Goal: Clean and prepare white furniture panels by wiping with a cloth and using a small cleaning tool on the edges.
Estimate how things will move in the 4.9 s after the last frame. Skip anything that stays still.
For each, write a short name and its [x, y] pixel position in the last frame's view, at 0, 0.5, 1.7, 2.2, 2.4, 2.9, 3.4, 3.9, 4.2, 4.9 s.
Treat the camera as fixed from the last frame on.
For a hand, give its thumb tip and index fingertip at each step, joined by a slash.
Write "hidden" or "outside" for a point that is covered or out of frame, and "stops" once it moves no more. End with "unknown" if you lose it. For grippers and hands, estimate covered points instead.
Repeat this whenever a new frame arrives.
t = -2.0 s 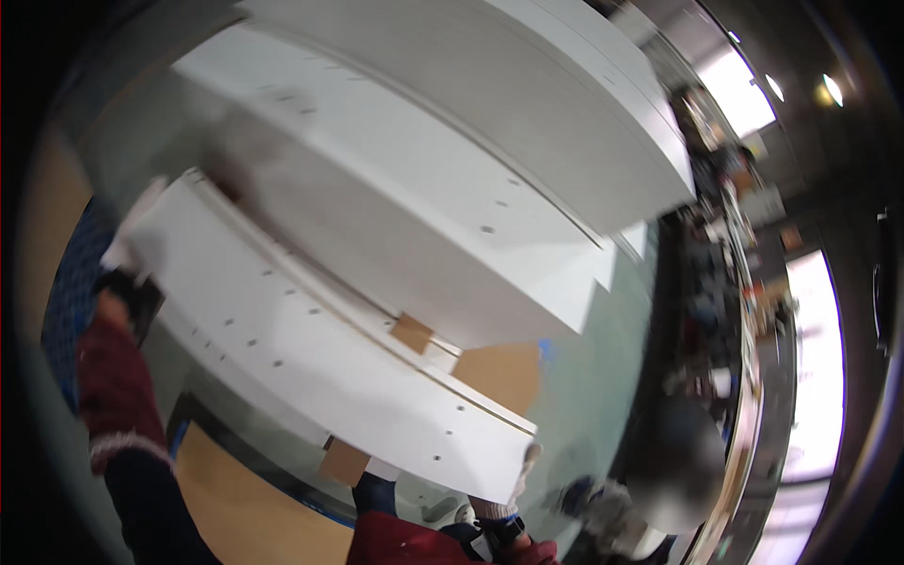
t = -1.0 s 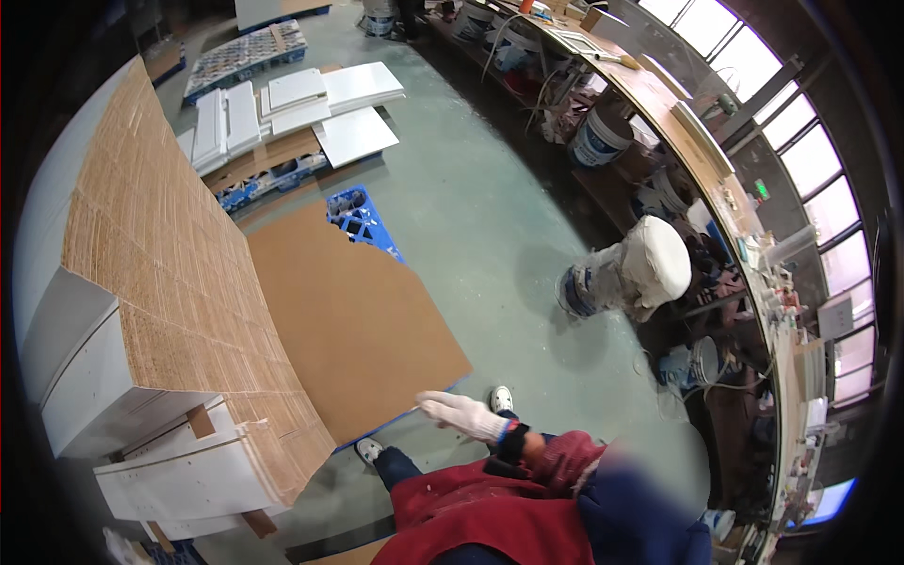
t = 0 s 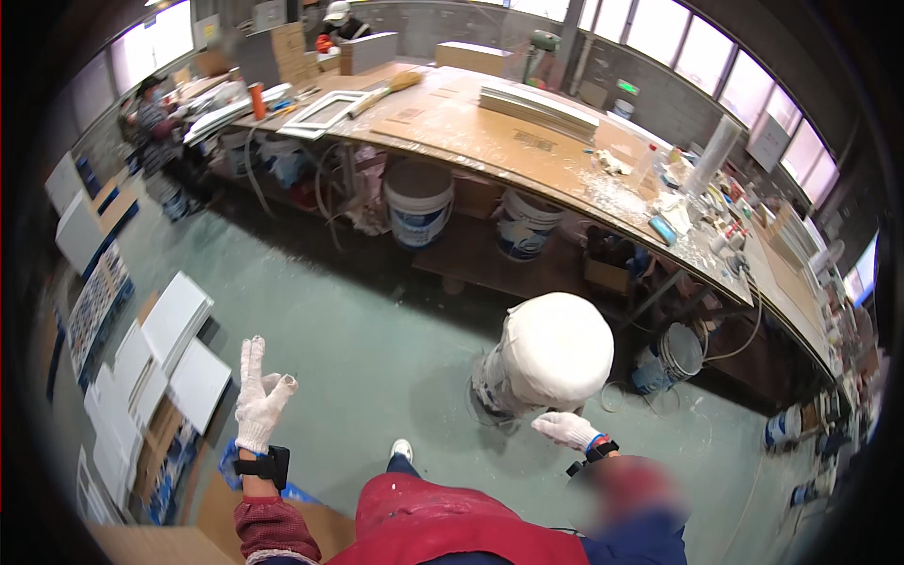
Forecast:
stack of long white panels: [540, 110] [540, 110] [540, 110] [530, 110] [527, 108] [499, 145] [497, 146] [503, 133] [509, 128] [512, 133]
left hand: [289, 382]/[257, 341] [400, 225]/[391, 216] [475, 86]/[469, 92] [477, 93]/[474, 98] [476, 87]/[476, 95] [436, 120]/[434, 127] [411, 132]/[414, 142] [424, 116]/[414, 117] [433, 113]/[423, 113] [450, 123]/[439, 115]
right hand: [529, 425]/[533, 429] [544, 306]/[540, 317] [596, 161]/[604, 166] [605, 131]/[599, 139] [606, 137]/[605, 146] [619, 184]/[615, 195] [614, 179]/[602, 191] [601, 171]/[602, 179] [605, 163]/[606, 174] [589, 155]/[594, 164]

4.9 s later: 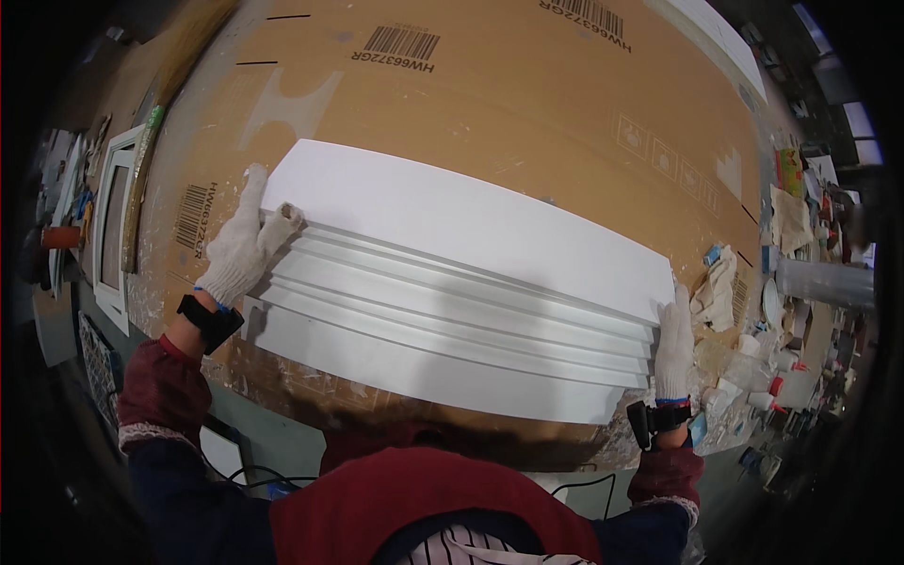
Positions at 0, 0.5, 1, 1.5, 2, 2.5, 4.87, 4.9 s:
stack of long white panels: [466, 275] [473, 243] [482, 216] [471, 212] [478, 211] [472, 233] [477, 268] [481, 266]
left hand: [283, 214]/[255, 174] [338, 144]/[302, 102] [312, 201]/[293, 145] [349, 239]/[336, 151] [337, 256]/[335, 189] [292, 307]/[271, 253] [290, 346]/[272, 326] [291, 354]/[272, 334]
right hand: [669, 305]/[672, 287] [676, 247]/[691, 235] [650, 300]/[677, 260] [617, 302]/[658, 247] [605, 337]/[633, 288] [592, 388]/[619, 351] [597, 409]/[631, 388] [595, 416]/[629, 395]

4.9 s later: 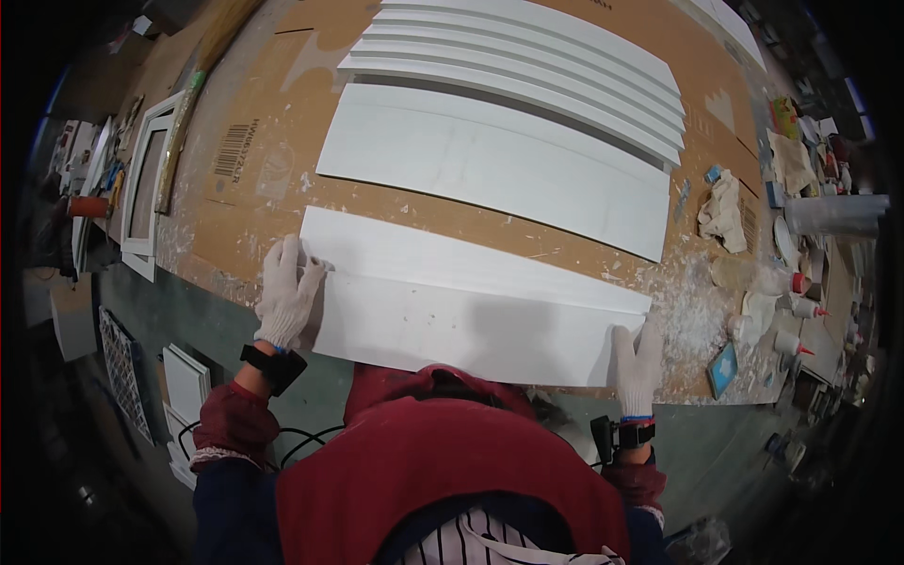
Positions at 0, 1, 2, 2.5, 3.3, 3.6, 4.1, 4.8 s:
stack of long white panels: [497, 169] [496, 185] [509, 146] [513, 125] [524, 104] [527, 96] [535, 90] [538, 76]
left hand: [318, 260]/[302, 244] [315, 260]/[301, 242] [387, 115]/[372, 59] [421, 75]/[417, 18] [427, 40]/[432, 11] [444, 32]/[436, 1] [450, 16]/outside [435, 1]/outside
right hand: [621, 332]/[653, 314] [662, 357]/[658, 345] [651, 172]/[687, 143] [635, 121]/[662, 88] [638, 101]/[661, 71] [640, 101]/[660, 61] [636, 79]/[656, 44] [665, 76]/[682, 87]

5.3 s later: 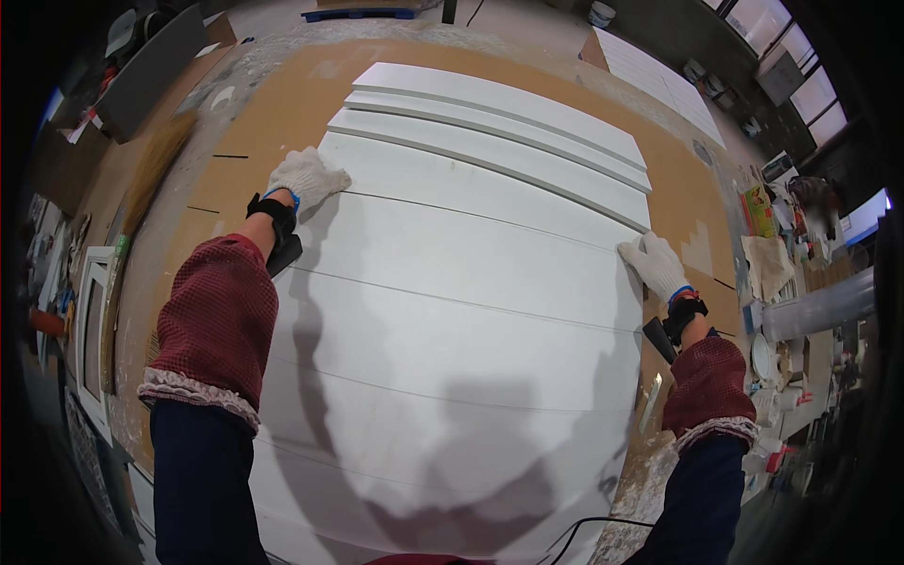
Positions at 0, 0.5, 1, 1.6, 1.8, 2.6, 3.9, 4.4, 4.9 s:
stack of long white panels: [473, 254] [474, 259] [476, 262] [442, 374] stops
yellow air blow gun with hose: hidden hidden hidden hidden hidden hidden hidden [138, 429] [149, 511]
left hand: [344, 181]/[309, 162] [356, 154]/[327, 128] [363, 157]/[340, 135] [302, 198]/[280, 169] [191, 386]/[175, 346] outside/[268, 562] [159, 424]/[165, 420] [159, 486]/[167, 495] outside
right hand: [624, 246]/[648, 250] [627, 218]/[647, 223] [633, 200]/[648, 200] [615, 268]/[633, 233] [606, 385]/[618, 346] [215, 507]/[222, 496] [181, 460]/[183, 453] [204, 516]/[214, 507] [127, 540]/[113, 502]

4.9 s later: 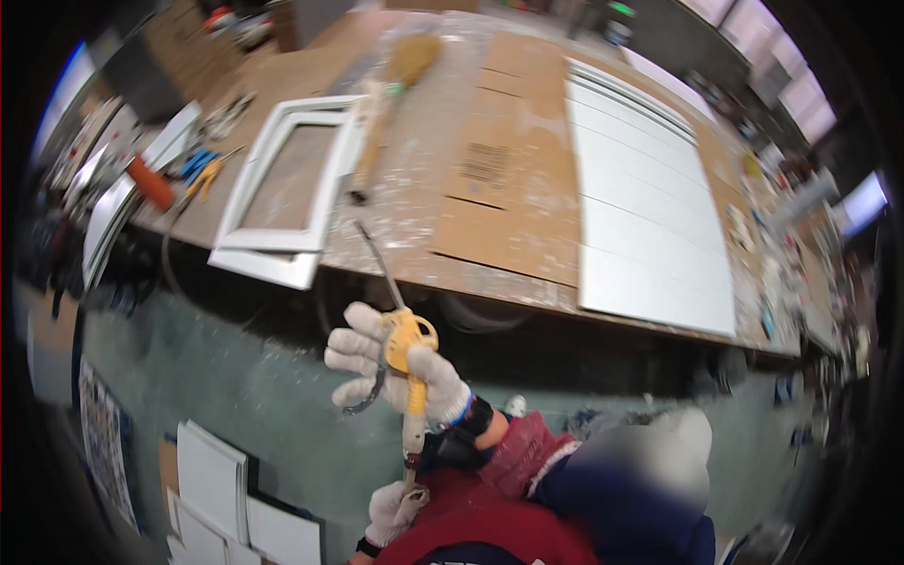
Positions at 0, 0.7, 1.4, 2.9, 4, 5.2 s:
yellow air blow gun with hose: [407, 339] [699, 373] [703, 236] [723, 221] [675, 365] [457, 338]
left hand: [413, 486]/[418, 491] [606, 271]/[601, 225] [604, 212]/[591, 188] [580, 145]/[576, 115] [585, 263]/[591, 227] [411, 442]/[411, 447]
right hand: [421, 350]/[354, 319] [705, 371]/[709, 365] [711, 230]/[717, 234] [714, 224]/[720, 233] [680, 366]/[681, 354] [449, 363]/[450, 358]

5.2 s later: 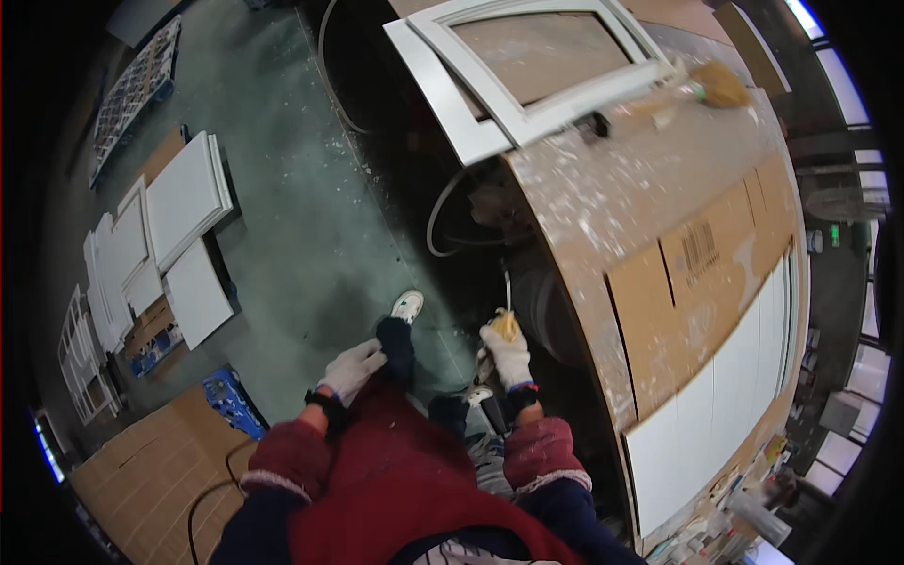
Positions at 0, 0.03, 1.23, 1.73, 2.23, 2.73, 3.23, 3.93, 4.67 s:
clear plastic bottle with red cap: [726, 519] [726, 519] [726, 519] [726, 519] [726, 519] [765, 457] [754, 435] [740, 467] [734, 503]
left hand: [381, 363]/[375, 364] [372, 354]/[367, 356] [361, 318]/[364, 305] [616, 443]/[642, 420] [619, 487]/[656, 460] [639, 499]/[667, 470] [640, 506]/[662, 482] [658, 507]/[660, 496] [646, 472]/[645, 453]
right hand: [479, 335]/[482, 330] [482, 311]/[484, 310] [405, 365]/[405, 356] [598, 527]/[599, 518] [706, 504]/[709, 525] [740, 452]/[759, 441] [747, 419]/[753, 410] [715, 459]/[734, 434] [703, 492]/[724, 480]

